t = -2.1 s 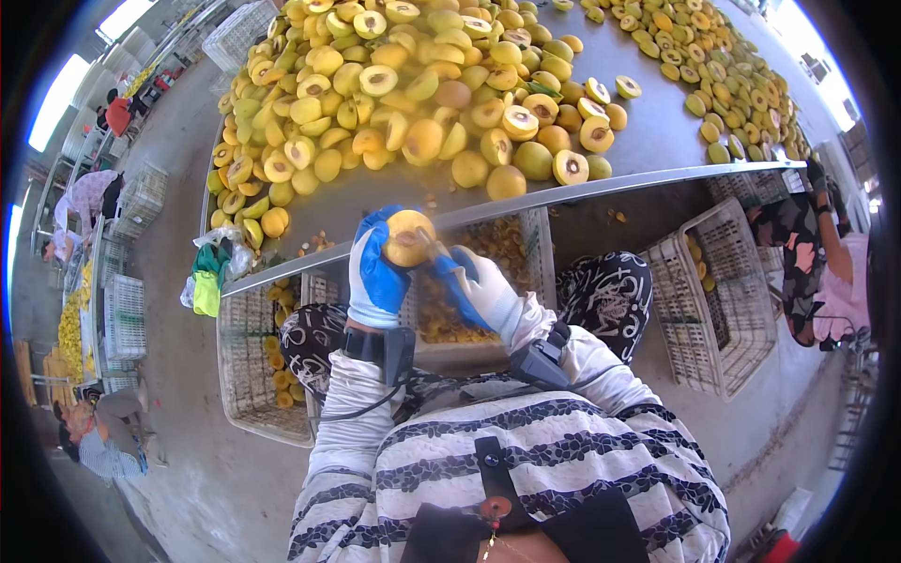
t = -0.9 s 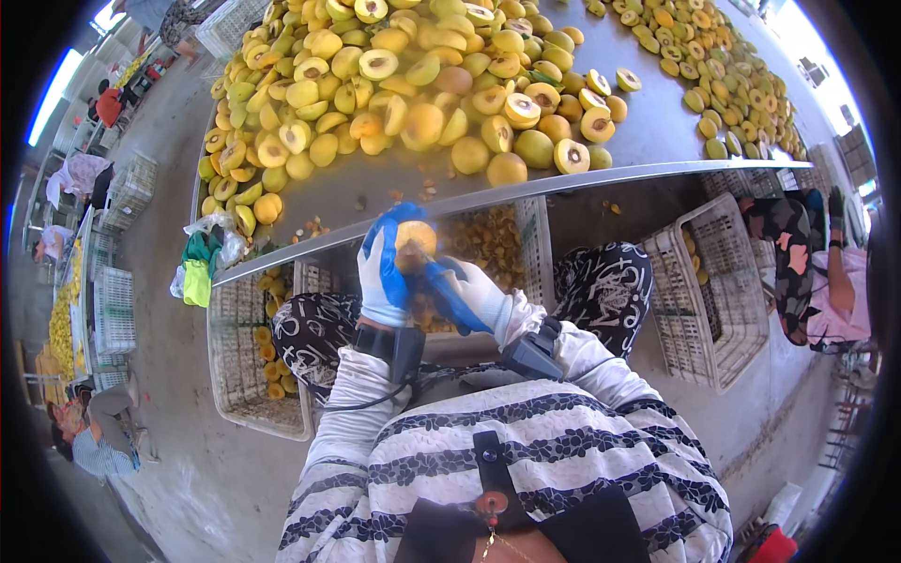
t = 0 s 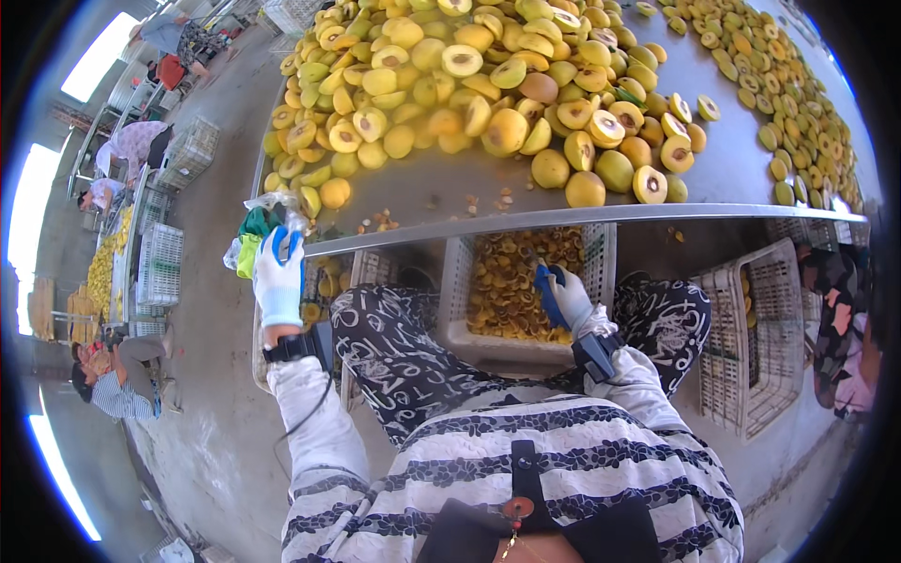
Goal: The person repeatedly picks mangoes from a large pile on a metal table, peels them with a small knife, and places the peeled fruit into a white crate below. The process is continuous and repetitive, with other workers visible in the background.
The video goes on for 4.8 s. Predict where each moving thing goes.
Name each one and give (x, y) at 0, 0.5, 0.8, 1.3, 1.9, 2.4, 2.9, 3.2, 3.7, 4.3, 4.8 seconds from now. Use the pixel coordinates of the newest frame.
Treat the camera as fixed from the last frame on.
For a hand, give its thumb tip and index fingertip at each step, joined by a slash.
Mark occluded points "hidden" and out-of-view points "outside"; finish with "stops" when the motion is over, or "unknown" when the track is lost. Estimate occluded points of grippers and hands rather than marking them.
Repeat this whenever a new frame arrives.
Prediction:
small pitting knife: (539, 265) (530, 274) (496, 254) (497, 257) (496, 287) (529, 283) (466, 277) (475, 276) (548, 281) (546, 279) (520, 217)
yellow fruit half: (335, 193) (336, 188) (429, 232) (488, 244) (484, 270) (477, 274) (445, 267) (458, 262) hidden hidden hidden
greenish-yellow fruit half: (310, 201) (310, 201) (310, 201) (310, 201) (310, 201) (310, 201) (310, 201) (310, 201) (310, 201) (333, 207) (467, 226)
left hand: (304, 235)/(291, 227) (343, 188)/(345, 170) (407, 202)/(424, 193) (476, 246)/(477, 204) (459, 236)/(482, 241) (444, 240)/(478, 246) (428, 251)/(438, 239) (445, 254)/(450, 243) (311, 205)/(301, 181) (343, 214)/(326, 184) (462, 225)/(453, 198)
right hand: (544, 272)/(542, 278) (536, 281)/(531, 290) (511, 265)/(500, 281) (504, 284)/(510, 271) (492, 291)/(486, 309) (549, 275)/(526, 304) (484, 294)/(490, 276) (498, 301)/(498, 271) (555, 296)/(564, 277) (549, 297)/(555, 274) (515, 244)/(506, 231)

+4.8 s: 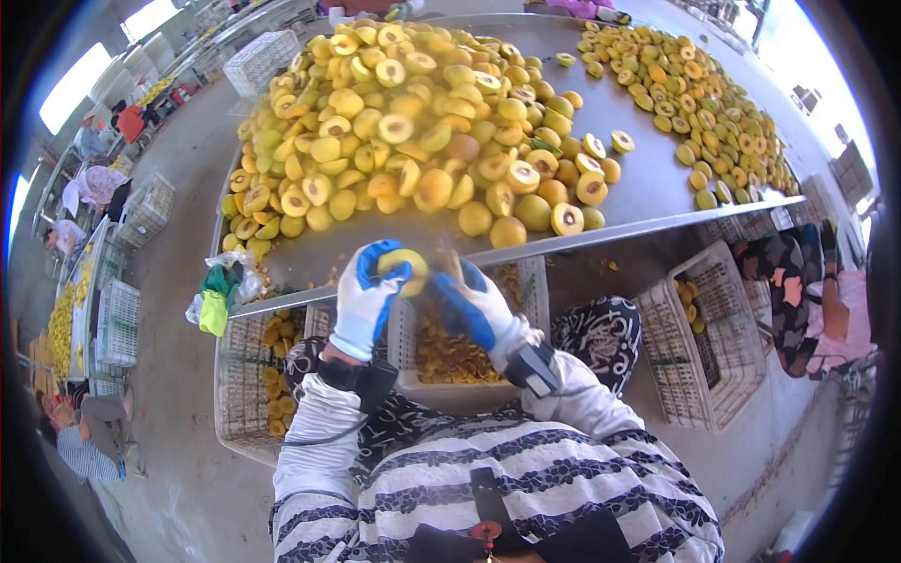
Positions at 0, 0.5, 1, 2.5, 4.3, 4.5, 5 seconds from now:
small pitting knife: (448, 260) (455, 287) (428, 320) (475, 330) (435, 294) (436, 295) (430, 316)
greenish-yellow fruit half: (403, 272) (404, 299) (416, 302) (401, 318) hidden hidden hidden
yellow fruit half: hidden hidden hidden hidden (392, 269) (415, 283) (420, 295)
left hand: (399, 273)/(390, 250) (380, 274)/(405, 268) (396, 288)/(411, 281) (382, 288)/(405, 295) (370, 242)/(394, 237) (419, 270)/(417, 257) (396, 284)/(411, 276)
right hand: (445, 284)/(437, 275) (452, 297)/(451, 292) (428, 330)/(421, 328) (467, 347)/(475, 330) (447, 297)/(438, 315) (445, 307)/(437, 323) (434, 322)/(427, 345)

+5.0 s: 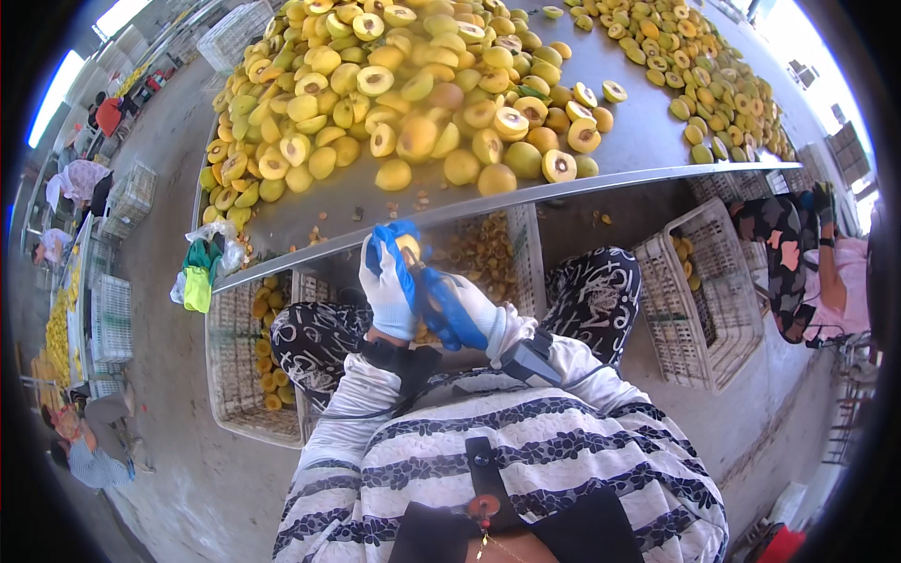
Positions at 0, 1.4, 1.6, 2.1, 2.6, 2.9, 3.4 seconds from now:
small pitting knife: (418, 270) (461, 269) (463, 267) (449, 239) (437, 231) (433, 254) (432, 262)
yellow fruit half: (393, 175) (393, 175) (395, 167) (397, 211) (414, 222) (428, 232) (425, 245)
left hand: (380, 239)/(396, 229) (382, 175)/(361, 162) (403, 181)/(380, 153) (377, 196)/(385, 178) (395, 199)/(415, 196) (403, 219)/(414, 215) (404, 229)/(416, 225)
right hand: (423, 277)/(417, 301) (463, 264)/(453, 287) (462, 258)/(451, 274) (458, 249)/(447, 265) (446, 243)/(446, 235) (434, 269)/(435, 256) (430, 271)/(429, 264)

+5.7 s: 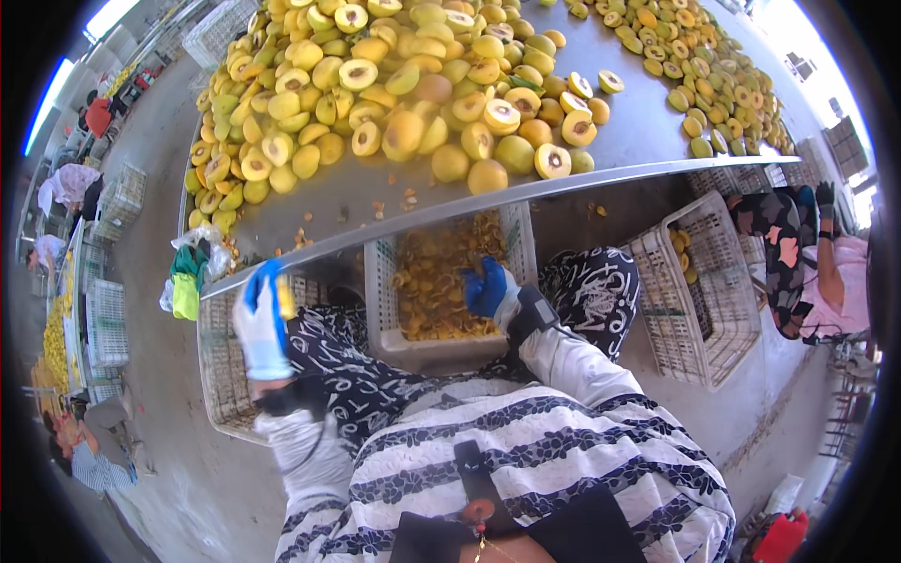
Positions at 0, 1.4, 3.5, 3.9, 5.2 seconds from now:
small pitting knife: (474, 267) (417, 246) (423, 298) (463, 279) (417, 278)
orange-yellow fruit half: (403, 135) (393, 238) (413, 275) (403, 283) (397, 287)
left hand: (274, 279)/(263, 263) (390, 226)/(382, 202) (399, 248)/(414, 252) (389, 267)/(403, 262) (384, 260)/(390, 259)
right hand: (480, 250)/(457, 265) (418, 253)/(417, 251) (426, 288)/(418, 311) (457, 268)/(447, 290) (431, 296)/(439, 283)

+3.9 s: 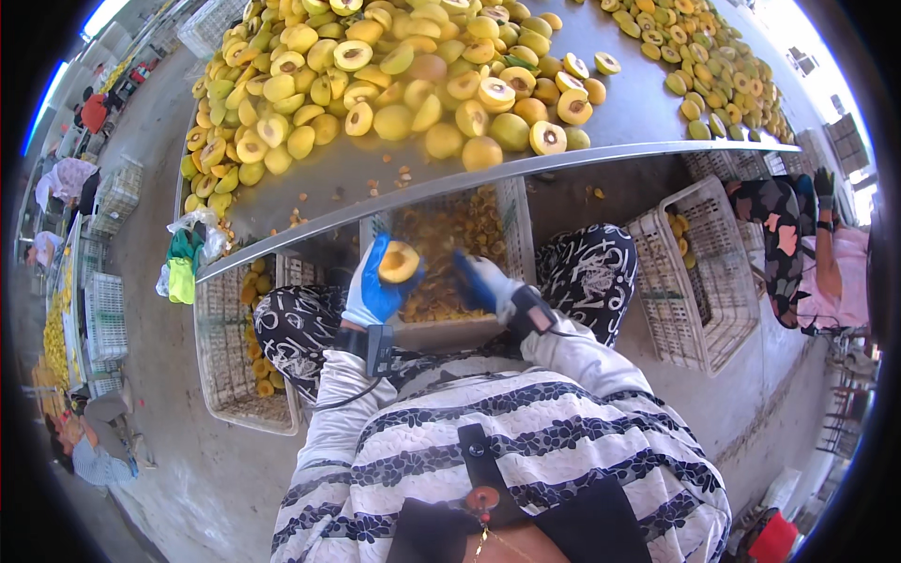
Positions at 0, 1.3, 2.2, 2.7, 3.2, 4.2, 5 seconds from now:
small pitting knife: (459, 258) (412, 255) (410, 238) (412, 252) (405, 243) (411, 225) (417, 243)
orange-yellow fruit half: (398, 262) (392, 264) (366, 244) (377, 256) (373, 253) (367, 238) (383, 252)
left hand: (384, 245)/(398, 240) (379, 236)/(385, 236) (362, 230)/(380, 216) (387, 259)/(386, 209) (387, 260)/(380, 218) (336, 195)/(372, 209) (366, 195)/(386, 221)
right hand: (453, 246)/(443, 269) (426, 273)/(434, 260) (434, 263)/(430, 231) (447, 263)/(425, 233) (439, 251)/(415, 226) (420, 234)/(426, 236) (421, 256)/(428, 255)

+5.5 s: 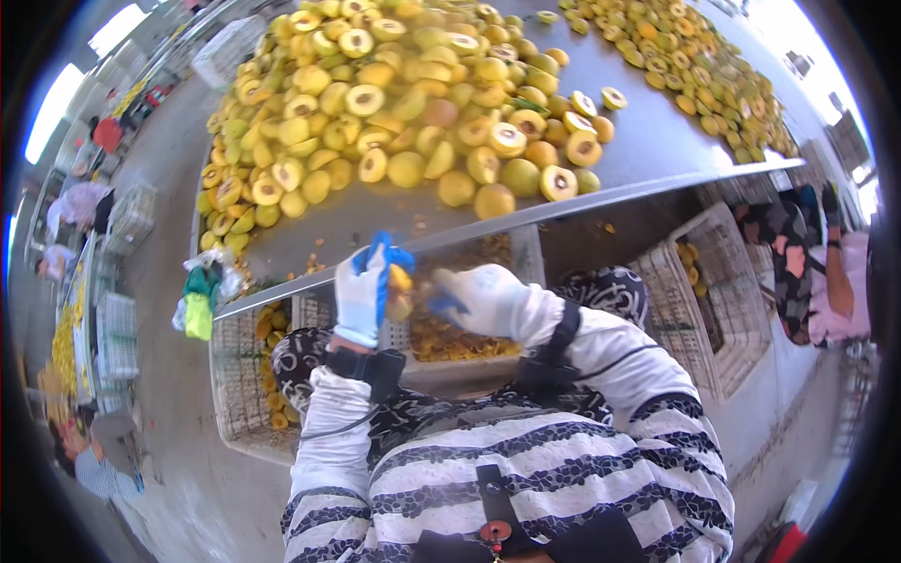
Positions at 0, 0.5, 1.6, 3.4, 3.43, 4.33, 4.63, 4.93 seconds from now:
small pitting knife: (431, 286) (432, 283) (394, 292) (457, 274) (460, 268) (415, 269) (412, 284) (417, 307)
orange-yellow fruit half: (398, 291) (403, 289) (364, 282) hidden hidden hidden hidden hidden
yellow fruit half: (373, 165) (373, 165) (373, 165) (378, 196) (370, 194) (390, 254) (400, 264) (411, 277)
left hand: (383, 236)/(403, 264) (399, 241)/(408, 249) (338, 236)/(352, 246) (388, 195)/(381, 175) (379, 193)/(371, 174) (376, 242)/(375, 227) (380, 245)/(387, 240) (386, 242)/(407, 250)
right hand: (439, 303)/(442, 286) (444, 297)/(444, 314) (403, 300)/(403, 317) (469, 283)/(458, 296) (468, 281)/(457, 294) (425, 293)/(428, 271) (417, 301)/(414, 289) (434, 293)/(417, 315)

